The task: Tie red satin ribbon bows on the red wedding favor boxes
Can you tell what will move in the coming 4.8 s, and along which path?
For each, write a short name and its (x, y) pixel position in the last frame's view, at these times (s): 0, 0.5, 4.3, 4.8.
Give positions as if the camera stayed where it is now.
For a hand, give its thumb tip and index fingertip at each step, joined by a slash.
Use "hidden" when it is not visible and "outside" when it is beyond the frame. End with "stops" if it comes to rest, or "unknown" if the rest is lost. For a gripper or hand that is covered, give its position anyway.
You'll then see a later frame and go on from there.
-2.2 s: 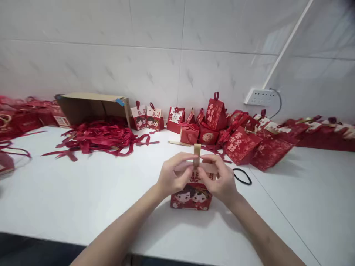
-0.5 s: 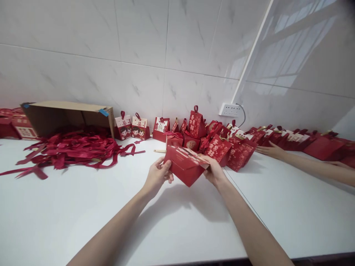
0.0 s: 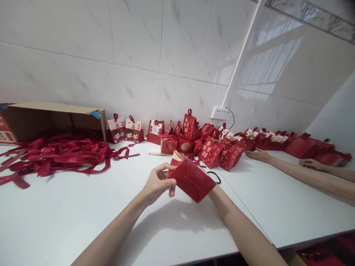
left hand: (177, 182)/(176, 173) (180, 188)/(181, 162) unknown

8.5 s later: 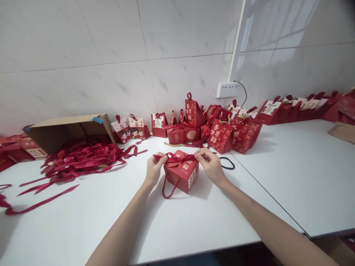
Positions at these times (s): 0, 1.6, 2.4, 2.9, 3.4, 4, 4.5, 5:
red double-happiness favor box with cord handles: (182, 172) (176, 170) (177, 175) (177, 174) (182, 175) (185, 179) stops
red satin ribbon: (179, 158) (177, 156) (175, 159) (177, 157) (181, 165) (184, 168) stops
left hand: (167, 157)/(165, 162) (118, 136)/(122, 138) (118, 132)/(123, 138) (170, 157)/(166, 164) (171, 166)/(164, 175) (173, 170)/(164, 178) stops
right hand: (196, 155)/(196, 160) (230, 124)/(232, 132) (215, 105)/(223, 116) (187, 154)/(196, 161) (189, 163)/(194, 161) (194, 159)/(200, 169) (197, 165)/(205, 172) (200, 169)/(207, 174)

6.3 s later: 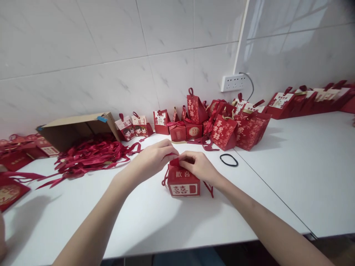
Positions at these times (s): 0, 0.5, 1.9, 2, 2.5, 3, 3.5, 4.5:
red satin ribbon: (176, 162) (177, 163) (179, 166) (179, 165) (180, 164) (181, 165) (180, 166) (182, 168)
left hand: (173, 154)/(177, 160) (176, 160)/(176, 161) (179, 160)/(181, 169) (178, 160)/(181, 169) (175, 158)/(175, 167) (176, 158)/(172, 163) (174, 162)/(170, 168) (177, 168)/(173, 172)
right hand: (180, 162)/(176, 163) (179, 162)/(183, 157) (183, 169)/(183, 168) (183, 169)/(182, 168) (188, 165)/(187, 167) (191, 164)/(186, 166) (191, 170)/(187, 174) (190, 159)/(189, 166)

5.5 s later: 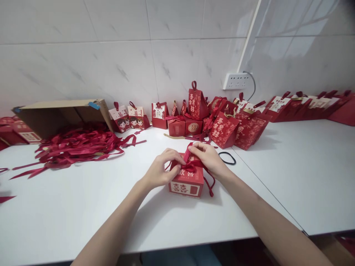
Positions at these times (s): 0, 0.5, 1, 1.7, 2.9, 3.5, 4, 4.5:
red double-happiness favor box with cord handles: (186, 179) (186, 179) (186, 179) (186, 177) (189, 179) (189, 180) (191, 185) (191, 185)
red satin ribbon: (187, 164) (189, 165) (188, 163) (184, 163) (186, 165) (189, 164) (192, 168) (193, 170)
left hand: (178, 167)/(185, 167) (180, 165)/(188, 164) (180, 164)/(189, 161) (177, 163)/(167, 169) (174, 169)/(163, 172) (182, 159)/(182, 163) (187, 168)/(190, 169) (189, 169)/(191, 171)
right hand: (187, 147)/(189, 153) (195, 161)/(204, 165) (195, 165)/(200, 166) (192, 163)/(200, 170) (198, 164)/(207, 167) (189, 146)/(189, 155) (183, 158)/(185, 160) (182, 155)/(183, 159)

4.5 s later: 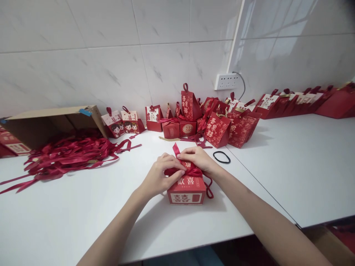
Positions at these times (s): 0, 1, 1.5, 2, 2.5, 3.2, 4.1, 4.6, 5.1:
left hand: (183, 171)/(185, 172) (184, 173)/(186, 173) (183, 173)/(186, 173) (182, 173)/(185, 172) (182, 171)/(184, 165) (174, 166)/(164, 183) (174, 168)/(164, 183) (174, 171)/(163, 185) (174, 173)/(164, 186)
right hand: (176, 157)/(177, 161) (193, 151)/(194, 148) (187, 153)/(187, 151) (189, 149)/(189, 146) (194, 145)/(202, 155) (195, 173)/(206, 177) (190, 166)/(201, 176) (194, 169)/(205, 174) (195, 169)/(205, 173)

